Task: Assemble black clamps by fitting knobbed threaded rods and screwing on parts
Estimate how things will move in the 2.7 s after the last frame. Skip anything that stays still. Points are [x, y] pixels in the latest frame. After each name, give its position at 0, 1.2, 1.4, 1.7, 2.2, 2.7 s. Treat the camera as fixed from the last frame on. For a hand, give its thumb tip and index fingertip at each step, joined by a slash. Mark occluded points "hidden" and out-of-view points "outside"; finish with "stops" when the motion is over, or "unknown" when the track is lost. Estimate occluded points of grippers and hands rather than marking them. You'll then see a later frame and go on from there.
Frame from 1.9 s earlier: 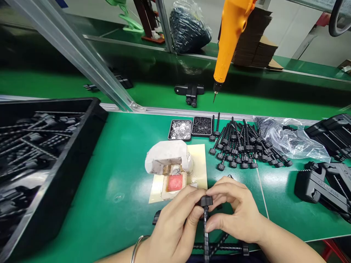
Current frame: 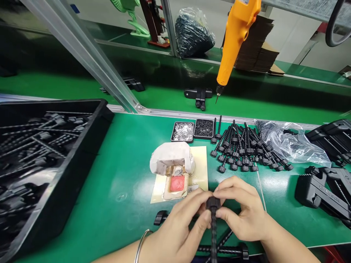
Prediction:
black knobbed threaded rod: [213, 226] [247, 146] hidden hidden hidden hidden
black knobbed threaded rod: [163, 218] [163, 218] [163, 218] [163, 218] [167, 217] [204, 195]
left hand: [206, 211]/[221, 207] [206, 224]/[216, 216] [206, 217]/[211, 219] [206, 215]/[206, 220] [204, 214]/[202, 221] [206, 200]/[211, 208]
right hand: [217, 210]/[212, 200] [245, 153]/[248, 150] [237, 178]/[237, 183] [244, 191]/[238, 193] [243, 191]/[239, 195] [228, 186]/[222, 188]

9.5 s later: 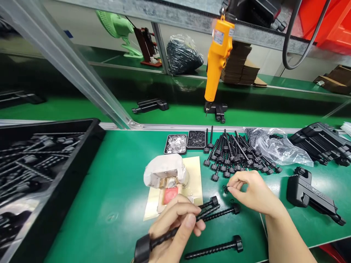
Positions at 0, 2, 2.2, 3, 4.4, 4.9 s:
black knobbed threaded rod: [171, 233] [201, 240] [205, 240] [214, 211] [201, 236] [203, 245]
right hand: [231, 187]/[229, 192] outside/[213, 224] [218, 245]/[213, 233] [228, 223]/[224, 201] [203, 232]/[202, 204] [204, 234]/[204, 213]

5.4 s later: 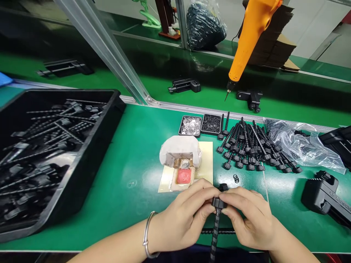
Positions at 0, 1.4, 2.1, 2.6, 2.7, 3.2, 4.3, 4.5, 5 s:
black knobbed threaded rod: [216, 226] [267, 142] hidden hidden hidden hidden hidden hidden hidden
black knobbed threaded rod: [225, 232] [231, 230] [191, 201] [207, 204] [208, 204] [209, 203] [219, 208] [224, 214] [252, 212]
small black O-ring: hidden hidden hidden [241, 171] [245, 172] [248, 177] [225, 207] [222, 213] [222, 207]
left hand: [208, 202]/[223, 199] [220, 248]/[227, 231] [202, 197]/[210, 197] [203, 206]/[202, 206] [204, 206]/[203, 206] [202, 208]/[203, 210] [212, 209]/[210, 213] [209, 216]/[213, 212] [223, 212]/[221, 195]
right hand: [228, 208]/[219, 199] [269, 148]/[271, 145] [244, 194]/[244, 197] [239, 171]/[237, 170] [244, 170]/[241, 170] [248, 182]/[248, 178] [221, 226]/[225, 202] [220, 229]/[223, 209] [215, 215]/[218, 206]

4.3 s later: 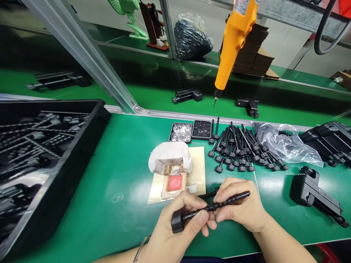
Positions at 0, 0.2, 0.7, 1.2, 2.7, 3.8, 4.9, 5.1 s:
black knobbed threaded rod: [210, 209] [215, 213] [242, 208] [219, 227] [212, 167] hidden hidden hidden
black knobbed threaded rod: hidden hidden hidden hidden [218, 206] [192, 201] [200, 200] [201, 199]
small black O-ring: hidden hidden hidden hidden hidden hidden [231, 181] [235, 173]
left hand: [203, 211]/[202, 217] [201, 218]/[205, 215] [215, 213]/[213, 197] [209, 203]/[215, 191] [212, 202]/[216, 202] [204, 200]/[209, 199] [202, 199]/[204, 200] [198, 204]/[199, 203]
right hand: [212, 226]/[216, 202] [212, 229]/[214, 210] [207, 217]/[209, 207] [224, 211]/[206, 205] [220, 190]/[218, 180] [232, 184]/[228, 186] [235, 183]/[235, 187] [232, 174]/[232, 170]

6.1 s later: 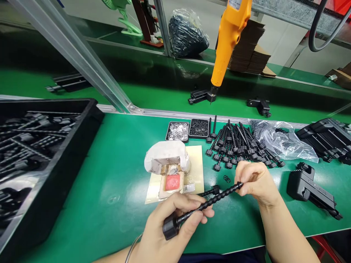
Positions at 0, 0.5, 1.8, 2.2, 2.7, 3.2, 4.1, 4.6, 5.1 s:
black knobbed threaded rod: [203, 206] [205, 196] [245, 219] [226, 223] [207, 232] [208, 231] [192, 178] [235, 144] hidden
black knobbed threaded rod: [205, 194] [205, 194] [205, 194] [205, 194] [205, 194] [205, 194] [208, 201] [210, 203] [202, 214]
left hand: [198, 210]/[197, 212] [199, 199]/[199, 202] [207, 209]/[207, 196] [209, 203]/[205, 199] [197, 217]/[215, 205] [198, 214]/[217, 210] [207, 200]/[208, 213] [200, 207]/[212, 198] [201, 213]/[203, 196]
right hand: [238, 198]/[244, 182] [232, 200]/[238, 173] [214, 204]/[211, 201] [219, 206]/[205, 200] [200, 237]/[208, 207] [216, 216]/[207, 211] [211, 204]/[211, 192] [233, 154]/[236, 151] [229, 163]/[228, 168]

